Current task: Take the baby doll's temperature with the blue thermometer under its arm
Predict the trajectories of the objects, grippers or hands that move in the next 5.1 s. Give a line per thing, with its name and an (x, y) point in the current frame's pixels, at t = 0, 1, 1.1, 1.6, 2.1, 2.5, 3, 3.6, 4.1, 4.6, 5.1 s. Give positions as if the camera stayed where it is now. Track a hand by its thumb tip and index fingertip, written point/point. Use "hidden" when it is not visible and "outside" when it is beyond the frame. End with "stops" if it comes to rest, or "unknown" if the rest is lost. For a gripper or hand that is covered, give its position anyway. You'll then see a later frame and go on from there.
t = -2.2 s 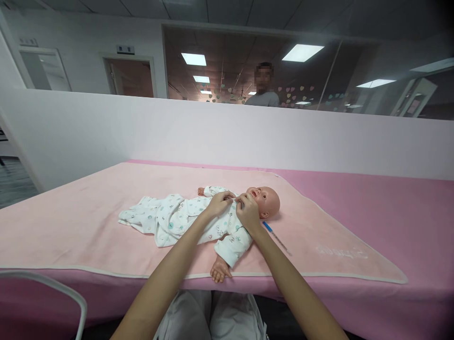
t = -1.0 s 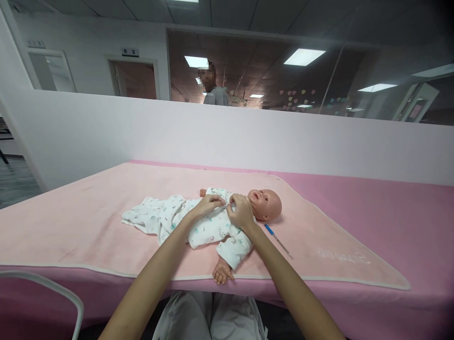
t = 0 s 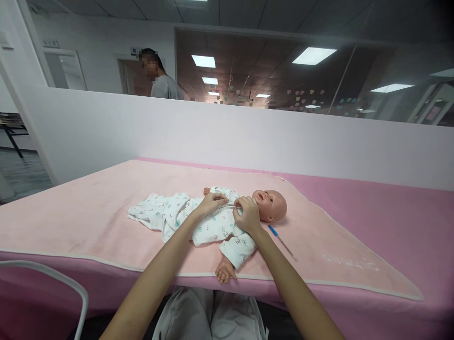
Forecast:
left hand: (228, 201)/(229, 203) (227, 209)/(230, 204) (227, 208)/(230, 204) (228, 208)/(230, 201) (227, 205)/(230, 205) (215, 202)/(214, 212) (214, 205)/(213, 211) (211, 216)/(215, 211) stops
right hand: (236, 208)/(235, 208) (233, 205)/(233, 207) (233, 206)/(233, 206) (234, 204)/(233, 205) (229, 207)/(230, 201) (225, 209)/(223, 208) (218, 211)/(216, 211) (217, 209)/(218, 210) (218, 208)/(217, 209) (218, 209)/(218, 209) (217, 212)/(217, 211)

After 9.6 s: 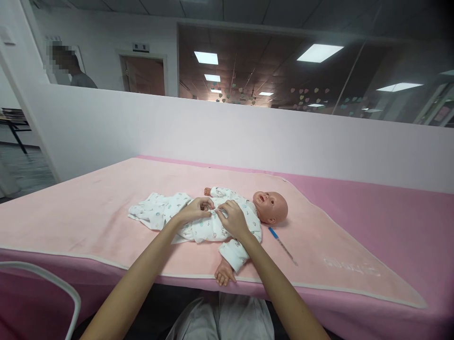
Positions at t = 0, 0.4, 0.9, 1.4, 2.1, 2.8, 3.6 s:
blue-tipped thermometer: (282, 245) (282, 245) (282, 245) (282, 245) (282, 247) (289, 239) (323, 173)
right hand: (218, 210)/(218, 211) (218, 209)/(218, 211) (217, 211)/(218, 209) (217, 211)/(218, 208) (288, 258)/(290, 256) (292, 232)/(293, 229) (317, 156)/(277, 174)

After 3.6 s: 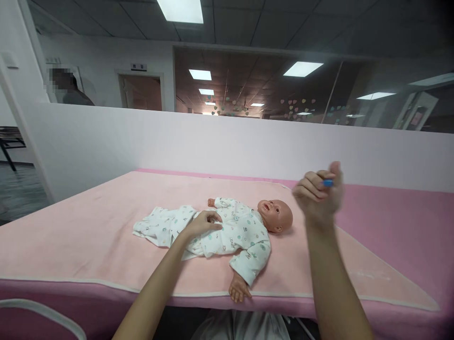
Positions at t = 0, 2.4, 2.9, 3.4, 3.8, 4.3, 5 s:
blue-tipped thermometer: (326, 182) (291, 251) (287, 246) (288, 249) (289, 252) (296, 252) (297, 250)
right hand: (319, 167)/(283, 184) (290, 255)/(284, 246) (289, 254)/(284, 245) unknown

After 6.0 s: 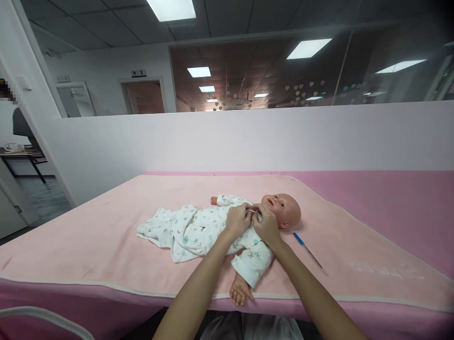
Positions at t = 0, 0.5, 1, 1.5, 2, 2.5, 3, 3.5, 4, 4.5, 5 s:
left hand: (250, 211)/(253, 210) (250, 211)/(255, 209) (250, 212)/(252, 204) (236, 218)/(241, 216) (236, 215)/(238, 217) (238, 218)/(238, 216) (235, 217)/(236, 219) (222, 228)/(224, 227) (222, 228)/(218, 228) (224, 228)/(220, 227) (226, 228)/(223, 224)
right hand: (257, 215)/(250, 210) (256, 214)/(252, 209) (259, 212)/(254, 209) (258, 218)/(252, 214) (257, 218)/(252, 217) (259, 217)/(255, 219) (259, 216)/(255, 218) stops

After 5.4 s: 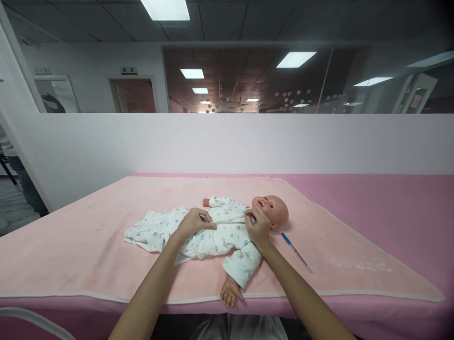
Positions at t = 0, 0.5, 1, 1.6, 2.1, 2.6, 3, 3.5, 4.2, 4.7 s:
blue-tipped thermometer: (297, 252) (297, 252) (297, 252) (297, 252) (291, 242) (235, 203) hidden hidden hidden hidden
left hand: (217, 228)/(212, 227) (216, 225)/(213, 227) (209, 223)/(206, 226) (238, 213)/(242, 211) (226, 202)/(230, 206) (225, 200)/(229, 204) (228, 205)/(229, 211) (222, 202)/(227, 200) (218, 211)/(217, 208) (219, 211)/(218, 207)
right hand: (250, 216)/(245, 216) (250, 215)/(245, 217) (250, 216)/(245, 216) (303, 258)/(302, 253) (310, 256)/(308, 253) (241, 203)/(239, 204) (237, 208)/(236, 204) (239, 207)/(235, 209) (265, 201)/(261, 202) (282, 199)/(277, 200)

